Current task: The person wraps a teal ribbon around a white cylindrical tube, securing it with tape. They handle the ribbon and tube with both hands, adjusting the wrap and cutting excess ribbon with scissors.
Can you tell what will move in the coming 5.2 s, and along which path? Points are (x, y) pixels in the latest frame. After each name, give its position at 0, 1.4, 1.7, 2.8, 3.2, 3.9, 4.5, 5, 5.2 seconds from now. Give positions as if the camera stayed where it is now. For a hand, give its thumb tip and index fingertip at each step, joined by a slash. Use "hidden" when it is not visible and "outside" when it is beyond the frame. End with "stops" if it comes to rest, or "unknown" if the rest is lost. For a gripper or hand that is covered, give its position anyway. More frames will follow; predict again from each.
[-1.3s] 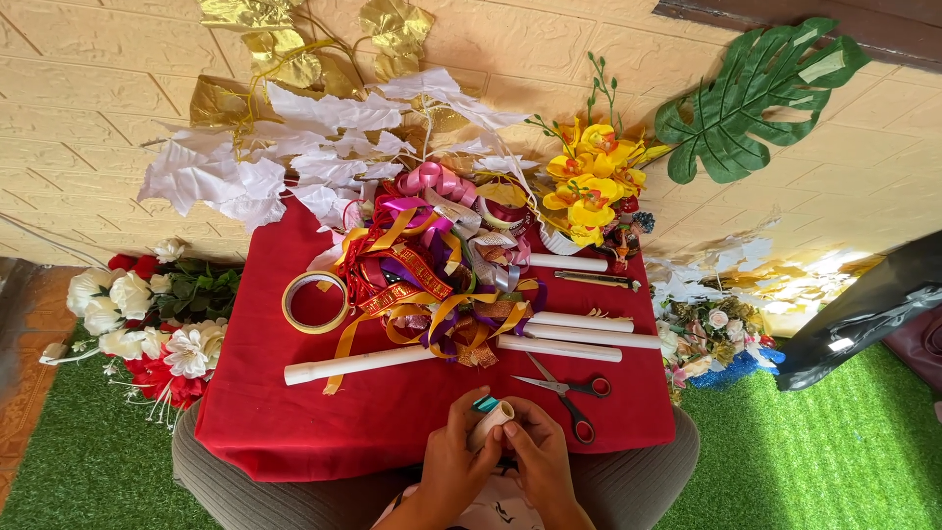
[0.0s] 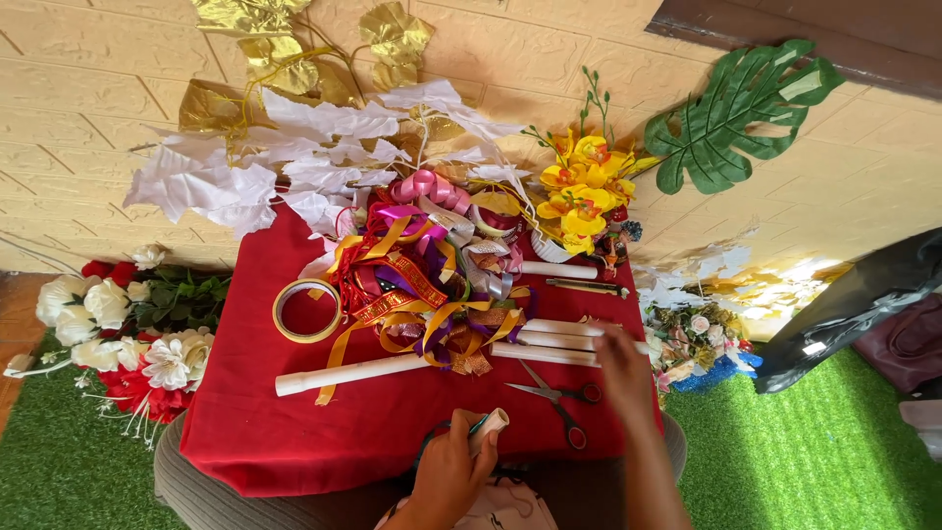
short white tube: (489, 427) (487, 430) (489, 430) (486, 432) (486, 413) (486, 414) (473, 407) stops
teal ribbon: (474, 425) (474, 428) (475, 427) (475, 429) (473, 409) (467, 412) (454, 408) stops
small piece of beige tape: (592, 319) hidden hidden hidden hidden (508, 472) (512, 460) stops
left hand: (494, 438)/(482, 431) (494, 438)/(478, 433) (494, 437)/(477, 430) (494, 438)/(477, 433) (482, 411)/(489, 418) (482, 419)/(485, 406) (469, 412)/(473, 400) stops
right hand: (594, 341)/(586, 327) (581, 313)/(589, 326) (590, 315)/(594, 330) (586, 317)/(588, 324) (562, 389)/(557, 392) (520, 467)/(512, 466) (520, 456)/(512, 455) (514, 456)/(504, 457) (515, 455)/(505, 458)

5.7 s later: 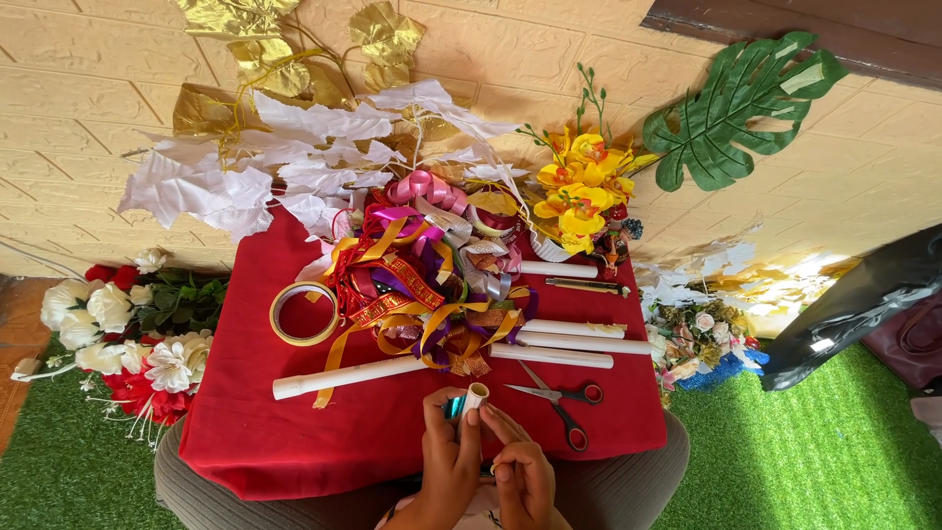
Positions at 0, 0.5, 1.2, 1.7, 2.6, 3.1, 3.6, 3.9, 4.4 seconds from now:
small piece of beige tape: hidden hidden hidden hidden hidden hidden (508, 455) (509, 455) (508, 414)
right hand: (505, 465)/(494, 464) (514, 457)/(501, 461) (515, 453)/(501, 455) (510, 448)/(500, 452) (512, 446)/(503, 454) (509, 450)/(500, 458) (513, 447)/(503, 454) (514, 447)/(506, 453) (515, 414)/(510, 411)

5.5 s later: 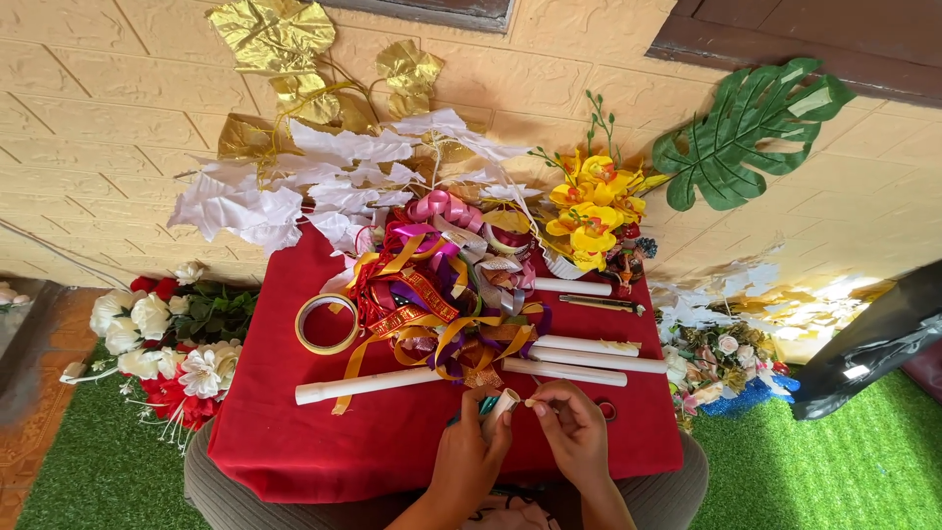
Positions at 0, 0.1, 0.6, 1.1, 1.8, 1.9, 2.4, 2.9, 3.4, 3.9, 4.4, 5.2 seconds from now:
teal ribbon: (487, 403) (488, 404) (497, 399) (498, 394) (500, 397) (500, 396) (500, 396) (500, 394) (503, 396) (503, 402) stops
left hand: (508, 416)/(498, 395) (508, 417)/(498, 395) (517, 415)/(508, 403) (516, 412)/(506, 394) (520, 416)/(507, 394) (519, 414)/(506, 393) (517, 417)/(504, 392) (518, 413)/(504, 387) (522, 414)/(506, 387) (521, 421)/(512, 397) (525, 422)/(521, 402) (519, 417)/(513, 405)

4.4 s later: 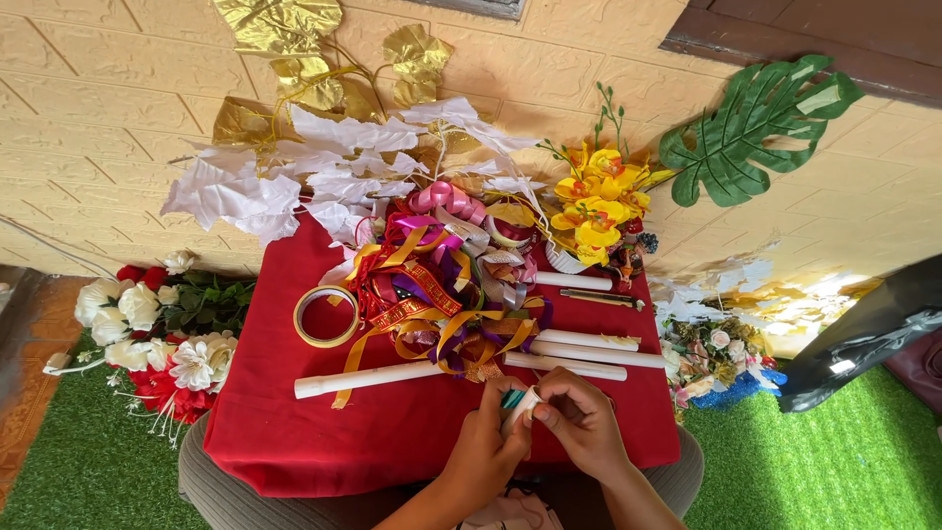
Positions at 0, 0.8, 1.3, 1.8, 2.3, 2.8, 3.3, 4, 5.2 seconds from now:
teal ribbon: (511, 399) (506, 401) (502, 406) (503, 408) (502, 412) (501, 411) (501, 413) (477, 407) (501, 407)
right hand: (538, 407)/(539, 407) (539, 404)/(533, 403) (527, 419)/(525, 397) (530, 419)/(522, 402) (527, 422)/(520, 402) (529, 421)/(518, 398) (535, 415)/(522, 399) (526, 411)/(521, 394) (538, 406)/(516, 400)

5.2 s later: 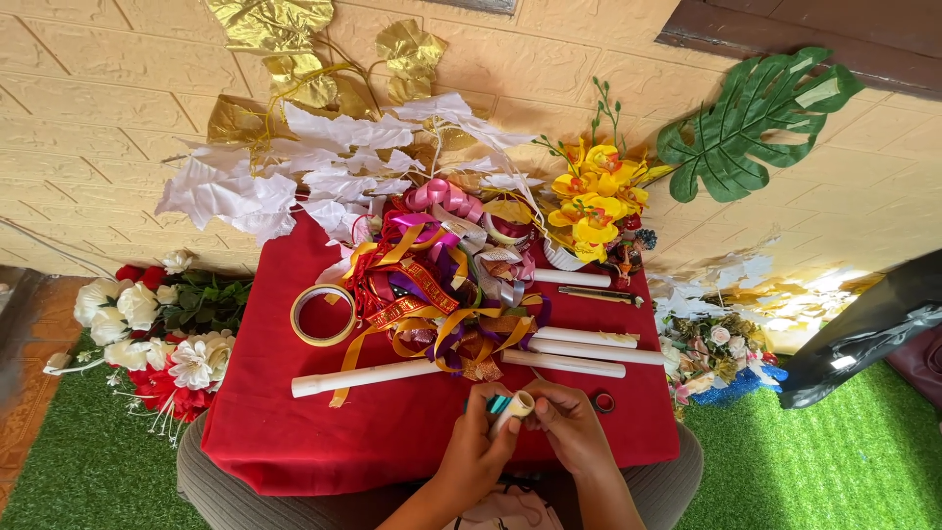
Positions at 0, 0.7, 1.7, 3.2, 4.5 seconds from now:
short white tube: (512, 412) (514, 403) (537, 409) (509, 415) (514, 421)
teal ribbon: (499, 403) (497, 396) (509, 390) (522, 398) (529, 403)
left hand: (515, 418)/(509, 403) (503, 403)/(507, 394) (492, 387)/(494, 388) (512, 443)/(497, 421) (502, 441)/(512, 424)
right hand: (537, 402)/(515, 396) (523, 409)/(507, 397) (531, 413)/(533, 385) (533, 408)/(526, 386) (542, 404)/(542, 398)

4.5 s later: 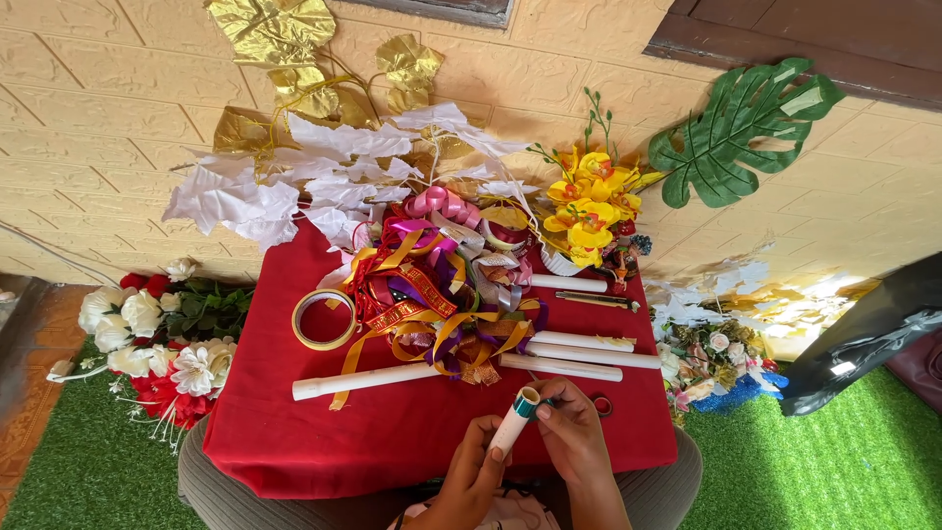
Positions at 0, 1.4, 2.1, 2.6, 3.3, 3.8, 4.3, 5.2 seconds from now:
short white tube: (512, 424) (503, 445) (504, 451) (504, 444) (494, 448) (492, 442) (495, 439) (502, 447)
teal ribbon: (527, 406) (522, 423) stops
left hand: (501, 444)/(511, 428) (493, 442)/(519, 457) (494, 446)/(520, 464) (495, 441)/(519, 456) (503, 468)/(499, 435) (497, 452)/(501, 432) (496, 448)/(505, 435) (497, 454)/(514, 441)
right hand: (540, 407)/(540, 401) (529, 423)/(529, 395) (529, 430)/(522, 409) (529, 422)/(532, 395) (534, 421)/(534, 418) (534, 425)/(533, 422) (537, 425)/(534, 421) (534, 410)/(530, 412)

